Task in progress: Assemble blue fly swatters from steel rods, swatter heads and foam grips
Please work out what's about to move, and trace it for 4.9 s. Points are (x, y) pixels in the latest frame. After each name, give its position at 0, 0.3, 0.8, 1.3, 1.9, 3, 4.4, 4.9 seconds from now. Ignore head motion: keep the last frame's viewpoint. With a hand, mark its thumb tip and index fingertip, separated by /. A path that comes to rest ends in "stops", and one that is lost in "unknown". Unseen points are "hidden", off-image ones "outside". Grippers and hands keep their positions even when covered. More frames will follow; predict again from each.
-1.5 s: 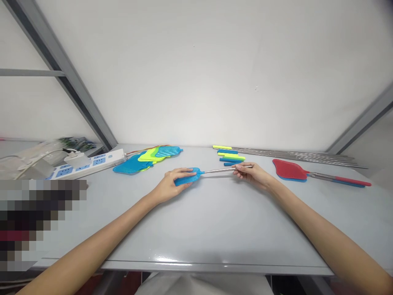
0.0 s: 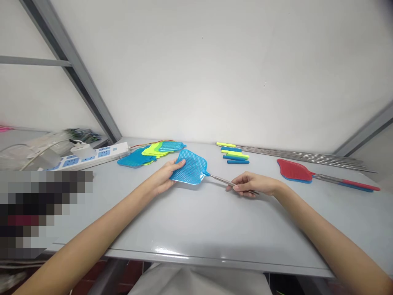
blue fly swatter with steel shaft: (195, 170) (195, 171) (196, 175) (197, 176) (193, 169) (189, 159) (179, 159) (176, 153)
left hand: (186, 161)/(193, 159) (188, 164)/(193, 164) (190, 168)/(195, 167) (192, 170)/(197, 169) (182, 158)/(191, 156) (198, 169)/(209, 171) (197, 170)/(206, 174) (191, 165)/(198, 170)
right hand: (237, 189)/(230, 192) (233, 187)/(228, 193) (232, 190)/(228, 197) (233, 191)/(228, 199) (229, 188)/(222, 196) (215, 192)/(220, 208) (224, 178)/(215, 182) (246, 161)/(246, 157)

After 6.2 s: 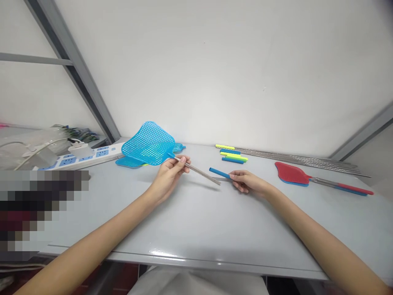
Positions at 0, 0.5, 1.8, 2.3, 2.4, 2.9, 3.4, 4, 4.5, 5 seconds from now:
blue fly swatter with steel shaft: (156, 147) (133, 142) (143, 145) (138, 146) (146, 138) (219, 120) (292, 148) (288, 154) (276, 149) (265, 143)
blue foam grip: (221, 174) (225, 174) (222, 174) (214, 180) (211, 186) (222, 183) (242, 190) (244, 188) (242, 188) (237, 190)
left hand: (186, 160)/(189, 161) (172, 150)/(175, 152) (182, 158)/(184, 158) (177, 155)/(185, 159) (176, 152)/(184, 155) (229, 137)/(223, 150) (288, 166)/(270, 174) (279, 165)/(262, 175) (266, 161)/(253, 174) (255, 157)/(247, 172)
right hand: (232, 176)/(233, 182) (233, 176)/(232, 180) (232, 176)/(236, 181) (224, 182)/(221, 193) (219, 189)/(219, 201) (215, 193)/(219, 201) (223, 199)/(232, 202) (221, 197)/(230, 201) (218, 197)/(232, 204) (218, 200)/(233, 206)

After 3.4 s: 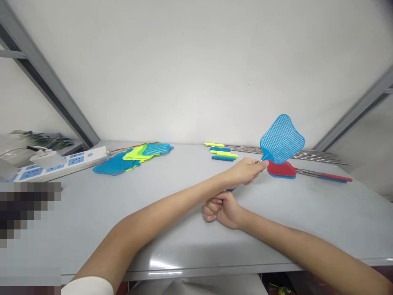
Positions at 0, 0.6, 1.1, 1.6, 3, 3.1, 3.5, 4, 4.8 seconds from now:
blue fly swatter with steel shaft: (278, 143) (274, 149) (263, 145) (251, 139) (180, 133) (180, 133) (181, 137) stops
blue foam grip: (228, 192) (230, 189) (228, 189) (225, 191) (211, 177) stops
left hand: (275, 161)/(258, 171) (266, 161)/(251, 173) (254, 158)/(241, 172) (242, 155)/(235, 171) (179, 137)/(190, 149) (179, 137)/(190, 149) (180, 142)/(190, 153) (183, 143)/(190, 153) (184, 144)/(189, 153)
right hand: (213, 201)/(223, 203) (210, 199)/(220, 202) (207, 200)/(222, 205) (207, 203)/(223, 207) (214, 174)/(221, 192) (214, 174)/(222, 192) (214, 176)/(221, 193) (215, 177)/(220, 195) (215, 177)/(223, 196)

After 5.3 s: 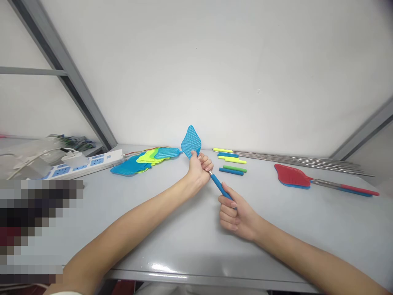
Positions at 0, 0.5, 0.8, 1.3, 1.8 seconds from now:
blue fly swatter with steel shaft: (192, 144) (191, 143) (191, 135) (192, 131) (247, 112)
blue foam grip: (221, 187) (221, 185) (224, 182) (229, 181) (262, 154)
left hand: (194, 150)/(199, 160) (192, 146)/(201, 156) (192, 138)/(205, 147) (205, 142)/(214, 147) (193, 162)/(192, 151)
right hand: (224, 185)/(234, 207) (224, 182)/(234, 203) (227, 178)/(235, 198) (230, 173)/(228, 188) (266, 150)/(259, 158)

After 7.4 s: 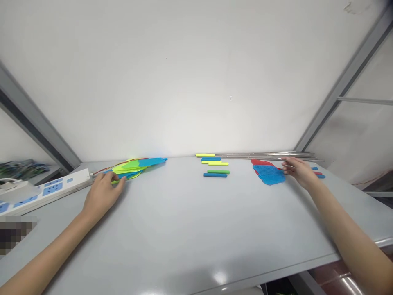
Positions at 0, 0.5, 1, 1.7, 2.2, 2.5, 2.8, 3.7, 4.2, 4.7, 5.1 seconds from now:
long steel rod: hidden hidden hidden hidden (260, 158) (256, 151) (260, 145) (254, 168) (249, 182) (244, 190) (244, 190)
left hand: (126, 179)/(118, 181) (154, 194)/(157, 191) (158, 195)/(160, 192) (156, 195)/(160, 191) (155, 194)/(159, 190) (155, 194)/(157, 190) (155, 194)/(158, 190) (152, 191)/(158, 190) (158, 201)/(162, 181) (157, 198)/(165, 190) (151, 195)/(156, 189)
right hand: (286, 160)/(283, 158) (234, 158)/(233, 158) (234, 158)/(231, 158) (230, 160)/(230, 161) (231, 155)/(230, 157) (233, 146)/(233, 148) (238, 138)/(237, 140) (212, 170)/(216, 175) (201, 180)/(205, 185) (194, 190)/(196, 197) (196, 189)/(195, 196)

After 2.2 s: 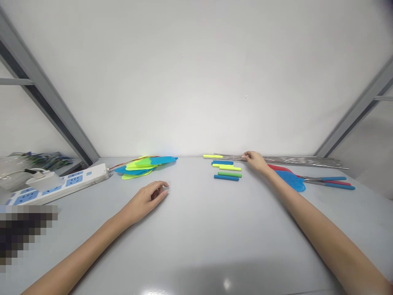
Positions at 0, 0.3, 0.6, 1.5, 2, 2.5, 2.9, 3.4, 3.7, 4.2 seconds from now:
long steel rod: (276, 161) (272, 154) (278, 148) (276, 174) (268, 189) (261, 197) stops
left hand: (166, 193)/(169, 189) (166, 193)/(168, 189) (166, 193)/(169, 189) (164, 190)/(169, 189) (169, 201)/(174, 181) (168, 198)/(176, 190) (162, 193)/(167, 188) stops
right hand: (244, 157)/(243, 159) (247, 148)/(246, 150) (253, 139)/(252, 141) (227, 173)/(231, 178) (214, 182)/(218, 188) (207, 192)/(208, 200) (208, 192)/(207, 198) stops

